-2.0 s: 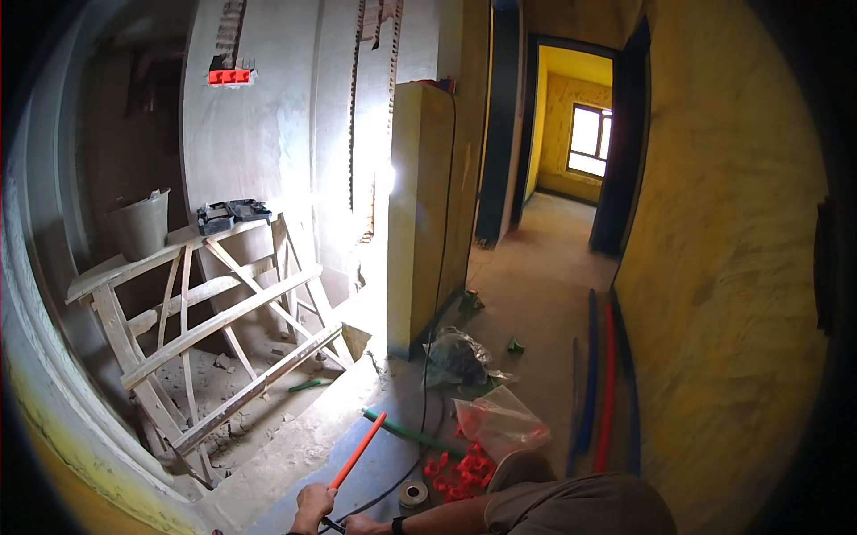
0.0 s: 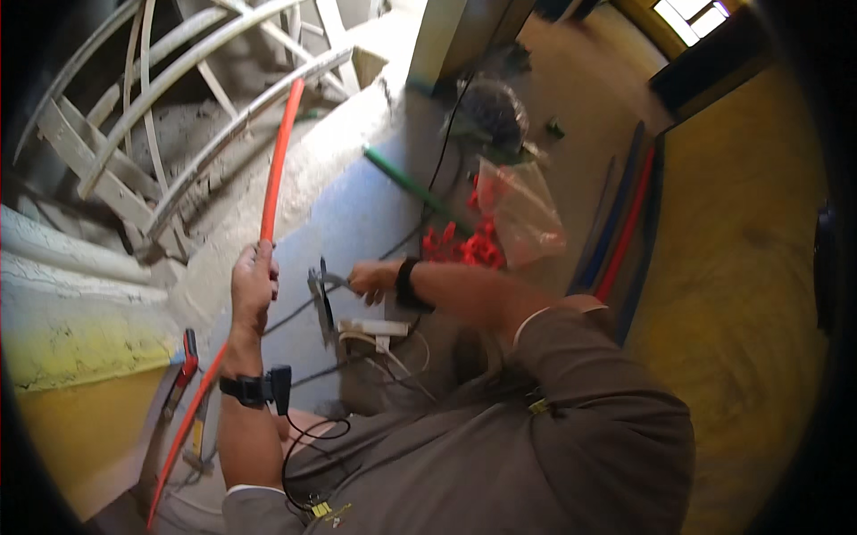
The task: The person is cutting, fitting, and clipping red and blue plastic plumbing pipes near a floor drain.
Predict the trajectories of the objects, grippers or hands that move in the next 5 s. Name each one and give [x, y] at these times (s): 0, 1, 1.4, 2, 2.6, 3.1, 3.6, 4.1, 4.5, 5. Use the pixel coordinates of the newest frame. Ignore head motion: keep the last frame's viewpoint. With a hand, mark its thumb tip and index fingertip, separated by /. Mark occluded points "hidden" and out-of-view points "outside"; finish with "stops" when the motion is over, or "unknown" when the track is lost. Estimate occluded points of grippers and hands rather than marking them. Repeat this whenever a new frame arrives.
short red plastic pipe: [273, 187] [307, 312] [329, 311] [341, 296] [351, 289] [343, 303] [339, 317] [343, 321] [344, 323] [350, 320]
metal pipe cutter: [325, 292] [344, 283] stops
red ring pipe fitting: hidden hidden hidden hidden [474, 256] [475, 250] [454, 265] [439, 273] stops
left hand: [260, 243]/[271, 257] [306, 320]/[299, 302] [348, 308]/[349, 292] [368, 288]/[368, 280] [388, 288]/[382, 287] [361, 298]/[354, 291] [349, 308]/[340, 313] [356, 312]/[344, 317] stops
right hand: [348, 294]/[357, 295] [476, 252]/[471, 241] [476, 252]/[473, 252] [473, 250]/[474, 256] [468, 260]/[473, 255] [468, 251]/[470, 251] [450, 267]/[448, 270] [434, 277]/[433, 279] stops

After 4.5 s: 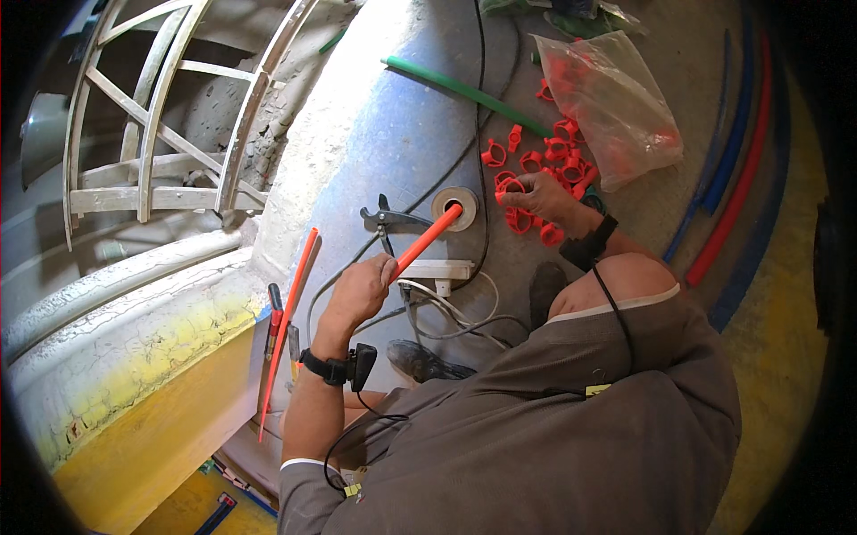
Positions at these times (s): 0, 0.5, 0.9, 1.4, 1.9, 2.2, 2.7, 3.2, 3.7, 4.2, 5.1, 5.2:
short red plastic pipe: [384, 276] [393, 269] [397, 272] [404, 275] [397, 297] [377, 291] [313, 269] [357, 265] [384, 234] [368, 274] [388, 276] [386, 280]
red ring pipe fitting: [510, 190] [506, 194] [498, 200] [486, 197] [491, 234] [493, 248] [455, 257] [238, 338] [315, 259] [261, 355] [289, 364] [285, 363]
red ring pipe fitting: hidden hidden hidden hidden hidden hidden hidden [519, 139] [515, 168] [510, 190] [492, 201] [495, 202]
left hand: [397, 265]/[390, 265] [403, 262]/[394, 264] [404, 264]/[398, 269] [410, 272]/[408, 263] [418, 296]/[418, 280] [412, 289]/[411, 267] [307, 246]/[314, 223] [387, 252]/[378, 234] [437, 225]/[432, 227] [393, 257]/[381, 256] [395, 266]/[392, 268] [397, 270]/[395, 270]
right hand: [501, 198]/[506, 198] [497, 201]/[501, 203] [490, 210]/[492, 210] [480, 211]/[476, 202] [488, 246]/[485, 243] [486, 253]/[485, 262] [483, 241]/[478, 235] [512, 132]/[519, 112] [518, 173]/[514, 168] [512, 205]/[506, 198] [487, 216]/[485, 204] [492, 221]/[488, 210]

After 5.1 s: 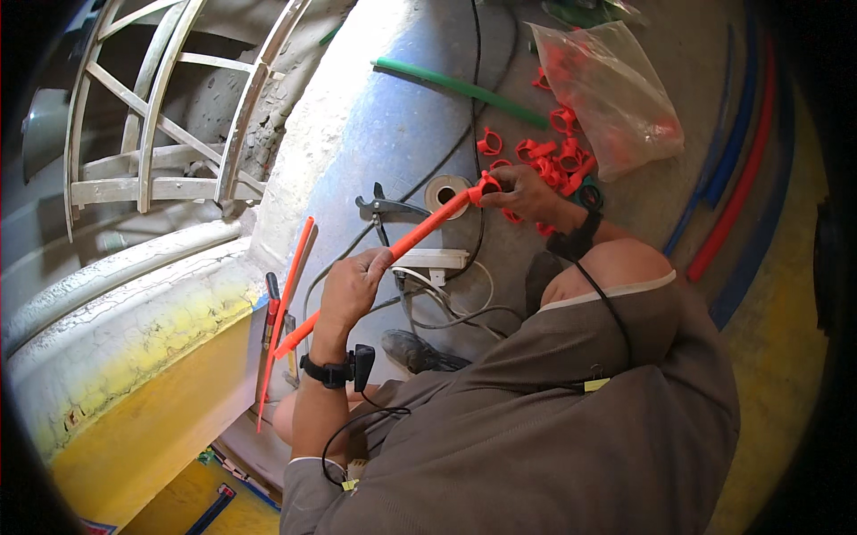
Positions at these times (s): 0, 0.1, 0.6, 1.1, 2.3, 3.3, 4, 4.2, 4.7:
short red plastic pipe: [380, 263] [377, 267] [379, 281] [401, 286] [248, 302] [278, 296] [312, 279] [314, 274] [312, 270]
metal pipe cutter: [383, 210] [383, 210] [383, 210] [383, 210] [380, 211] [389, 325] [372, 240] stops
red ring pipe fitting: [280, 350] [276, 349] [270, 330] [316, 336] [216, 380] [267, 369] [262, 365] stops
red ring pipe fitting: [486, 189] [488, 190] [487, 225] [478, 235] [257, 230] [258, 224] [329, 218] stops
left hand: [386, 253]/[385, 256] [389, 258]/[387, 258] [405, 280]/[394, 267] [409, 286]/[402, 277] [263, 261]/[253, 243] [275, 232]/[281, 226] [341, 233]/[347, 232] [342, 232]/[347, 230] [335, 234]/[342, 232]
right hand: [481, 204]/[479, 192] [486, 209]/[482, 198] [486, 239]/[487, 237] [491, 236]/[490, 220] [398, 208]/[403, 203] [423, 344]/[419, 339] [383, 276]/[383, 219] [390, 277]/[388, 220] [393, 274]/[380, 217]

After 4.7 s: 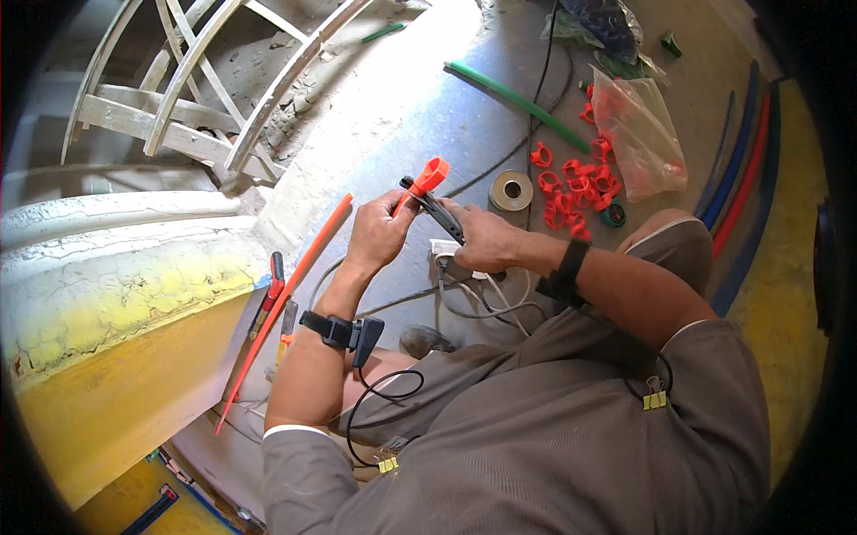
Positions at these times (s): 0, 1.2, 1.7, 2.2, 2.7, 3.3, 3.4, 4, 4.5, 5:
short red plastic pipe: [375, 235] [362, 261] [354, 283] [307, 205] [343, 189] [385, 205] [387, 207] [398, 207] [399, 227] [387, 241]
metal pipe cutter: [439, 214] [421, 231] [417, 252] [457, 173] [482, 133] [442, 201] [441, 205] [441, 210] [441, 230] [439, 235]
red ring pipe fitting: [287, 340] hidden [293, 369] [424, 165] [451, 169] [420, 158] [420, 161] [430, 168] [419, 194] [408, 207]
red ring pipe fitting: [434, 173] [397, 199] [397, 227] stops
left hand: [416, 199]/[415, 202] [389, 234]/[384, 245] [394, 234]/[387, 267] [202, 213]/[229, 234] [239, 195]/[248, 199] [399, 184]/[399, 189] [404, 187]/[402, 193] [411, 198]/[415, 204] [421, 235]/[411, 237] [410, 245]/[395, 252]
right hand: [461, 252]/[448, 197] [443, 252]/[420, 221] [415, 273]/[445, 274] [432, 183]/[445, 201] [454, 155]/[461, 162] [453, 238]/[465, 238] [461, 244]/[468, 242] [467, 238]/[461, 221] [461, 253]/[447, 217] [452, 254]/[440, 234]

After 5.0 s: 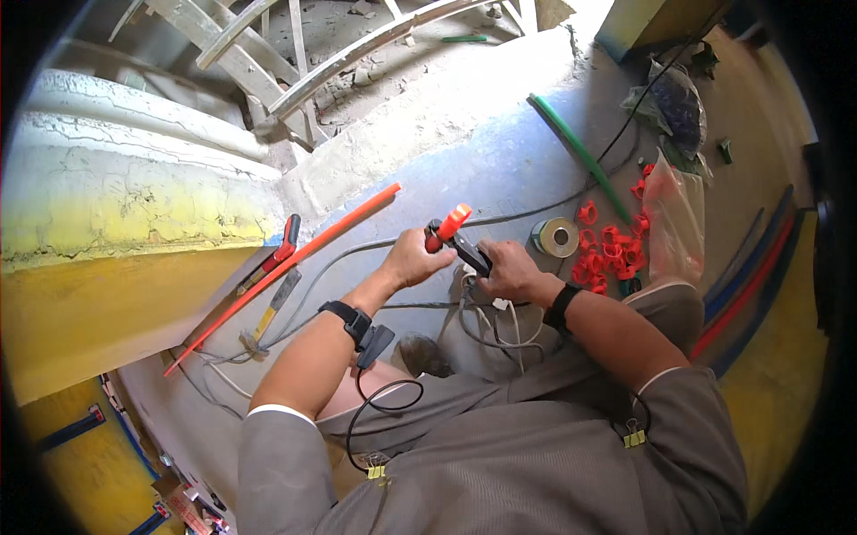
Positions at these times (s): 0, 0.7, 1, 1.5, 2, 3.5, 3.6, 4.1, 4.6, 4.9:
short red plastic pipe: [430, 245] [382, 290] [377, 249] [417, 209] [523, 219] [507, 234] [522, 240] [500, 235] [492, 236] [490, 241]
metal pipe cutter: [469, 254] [441, 255] [475, 223] [492, 241] stops
red ring pipe fitting: [457, 218] [436, 210] stops
left hand: [452, 256]/[432, 258] [384, 303]/[373, 308] [388, 256]/[377, 249] [420, 215]/[414, 201] [550, 228]/[549, 215] [528, 233]/[522, 222] [545, 240]/[540, 228] [515, 228]/[507, 224] [506, 228]/[497, 226] [497, 236]/[488, 228]
right hand: [484, 278]/[478, 254] [446, 275]/[469, 274] [462, 253]/[488, 251] [546, 156]/[555, 156] [585, 233]/[588, 216] [588, 197]/[587, 216] [586, 198]/[585, 215] [585, 205]/[587, 213] stops

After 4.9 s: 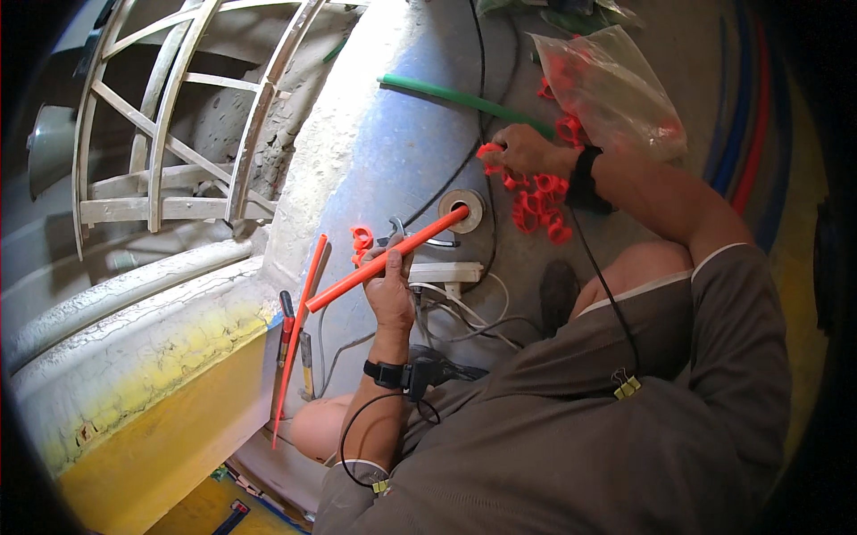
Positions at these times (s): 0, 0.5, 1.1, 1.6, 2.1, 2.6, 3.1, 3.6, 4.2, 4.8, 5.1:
short red plastic pipe: [390, 257] [389, 257] [390, 262] [376, 259] [378, 262] [381, 275] [247, 304] [373, 260] [389, 229] [383, 265] [375, 243]
red ring pipe fitting: [490, 154] [489, 156] [489, 161] [478, 179] [472, 195] [481, 220] [189, 285] [272, 300] [308, 249] [296, 325] [283, 276]
red ring pipe fitting: hidden hidden hidden hidden hidden hidden [512, 176] [517, 164] [503, 162] [479, 181] [482, 177]
left hand: [391, 250]/[385, 245] [374, 243]/[391, 242] [389, 244]/[394, 248] [350, 248]/[375, 249] [355, 251]/[377, 251] [371, 258]/[391, 257] [242, 302]/[236, 277] [418, 244]/[412, 222] [442, 218]/[439, 217] [417, 237]/[404, 251] [438, 222]/[424, 229]
right hand: [485, 159]/[497, 163] [484, 161]/[497, 167] [484, 166]/[497, 169] [478, 188]/[489, 187] [477, 200]/[478, 192] [478, 223]/[482, 225] [519, 174]/[517, 159] [520, 173]/[519, 159] [502, 167]/[507, 161] [474, 185]/[480, 175] [475, 179]/[484, 172]

